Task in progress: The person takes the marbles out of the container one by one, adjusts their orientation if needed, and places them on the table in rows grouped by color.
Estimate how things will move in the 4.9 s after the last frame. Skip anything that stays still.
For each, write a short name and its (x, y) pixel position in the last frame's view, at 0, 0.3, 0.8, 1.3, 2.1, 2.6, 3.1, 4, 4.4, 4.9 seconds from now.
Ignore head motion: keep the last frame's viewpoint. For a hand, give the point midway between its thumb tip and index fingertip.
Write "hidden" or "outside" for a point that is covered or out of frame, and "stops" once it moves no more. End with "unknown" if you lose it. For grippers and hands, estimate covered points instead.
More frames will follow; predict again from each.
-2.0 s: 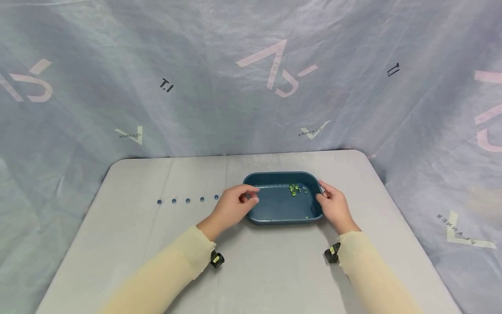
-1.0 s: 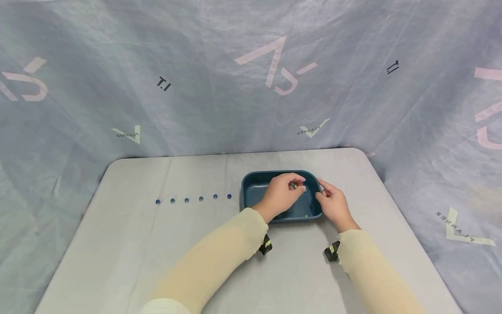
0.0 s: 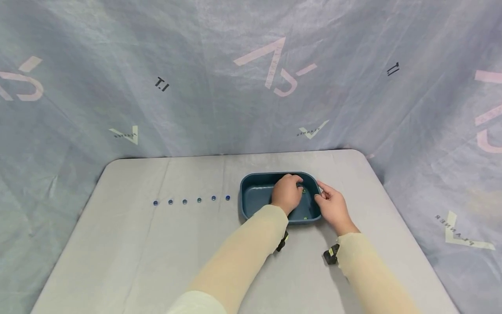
blue glass marble: hidden hidden hidden hidden hidden (301, 190) (290, 196) (229, 218) (195, 211) (157, 200)
left hand: (303, 184) (303, 186) (303, 189) (302, 191) (300, 192) (302, 190) (290, 198) (231, 219) (196, 212) (157, 202)

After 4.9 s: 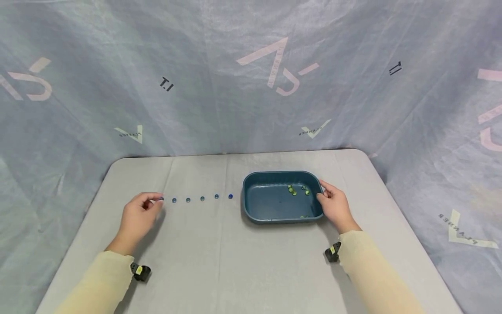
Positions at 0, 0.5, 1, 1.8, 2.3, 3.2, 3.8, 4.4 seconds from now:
blue glass marble: (162, 198) (140, 191) (146, 197) (148, 201) stops
left hand: (161, 200) (140, 192) (144, 196) (149, 201) (147, 201) (150, 196) (204, 196) (259, 204)

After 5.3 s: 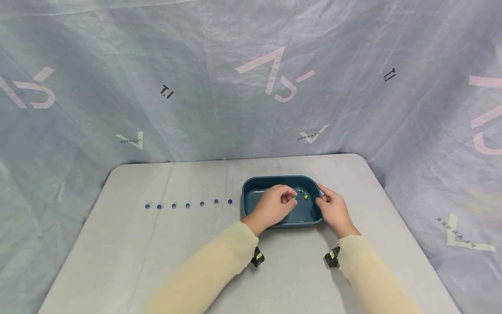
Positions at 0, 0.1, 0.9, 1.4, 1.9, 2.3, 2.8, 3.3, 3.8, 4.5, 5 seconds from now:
green glass marble: (302, 222) (302, 222) hidden hidden hidden hidden hidden (294, 202) (275, 200) (223, 198) (227, 205)
left hand: (298, 200) (303, 201) (313, 213) (312, 217) (309, 222) (308, 221) (310, 215) (297, 205) (278, 202) (225, 199) (228, 206)

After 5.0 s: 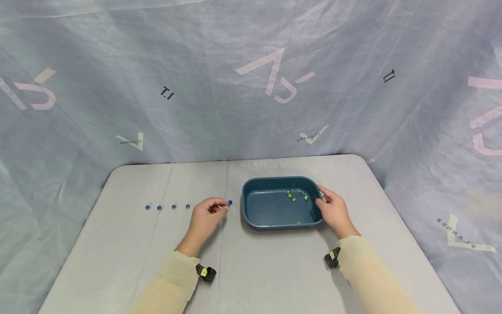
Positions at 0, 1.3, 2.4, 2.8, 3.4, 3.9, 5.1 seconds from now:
green glass marble: (227, 206) (230, 216) stops
left hand: (228, 206) (230, 218) (231, 217) (231, 209) (266, 206) (287, 208) (300, 199)

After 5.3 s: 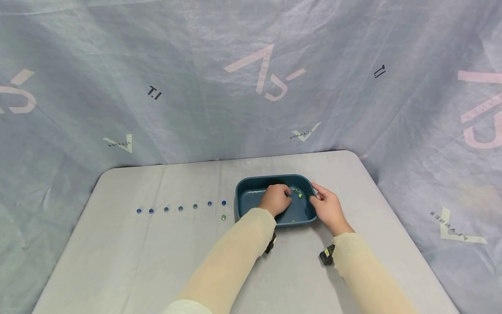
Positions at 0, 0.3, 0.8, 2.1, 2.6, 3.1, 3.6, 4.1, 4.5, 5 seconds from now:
yellow-green glass marble: hidden hidden hidden (271, 217) (220, 214) (199, 205) (206, 211) (210, 220) stops
left hand: (292, 197) (290, 198) (290, 200) (274, 218) (222, 215) (200, 206) (207, 212) (211, 220) stops

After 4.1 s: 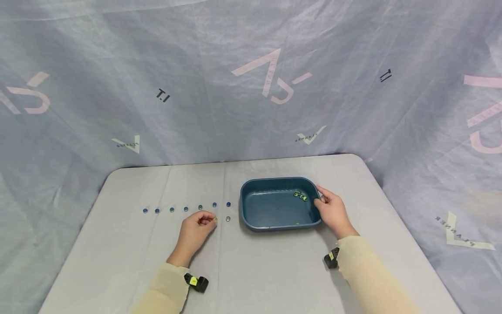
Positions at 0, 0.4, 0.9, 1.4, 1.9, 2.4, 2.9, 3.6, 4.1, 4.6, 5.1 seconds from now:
left hand: (216, 221) (216, 222) (216, 222) (215, 222) (215, 218) (253, 205) (289, 198) (308, 191) (309, 198) (309, 203) (305, 207)

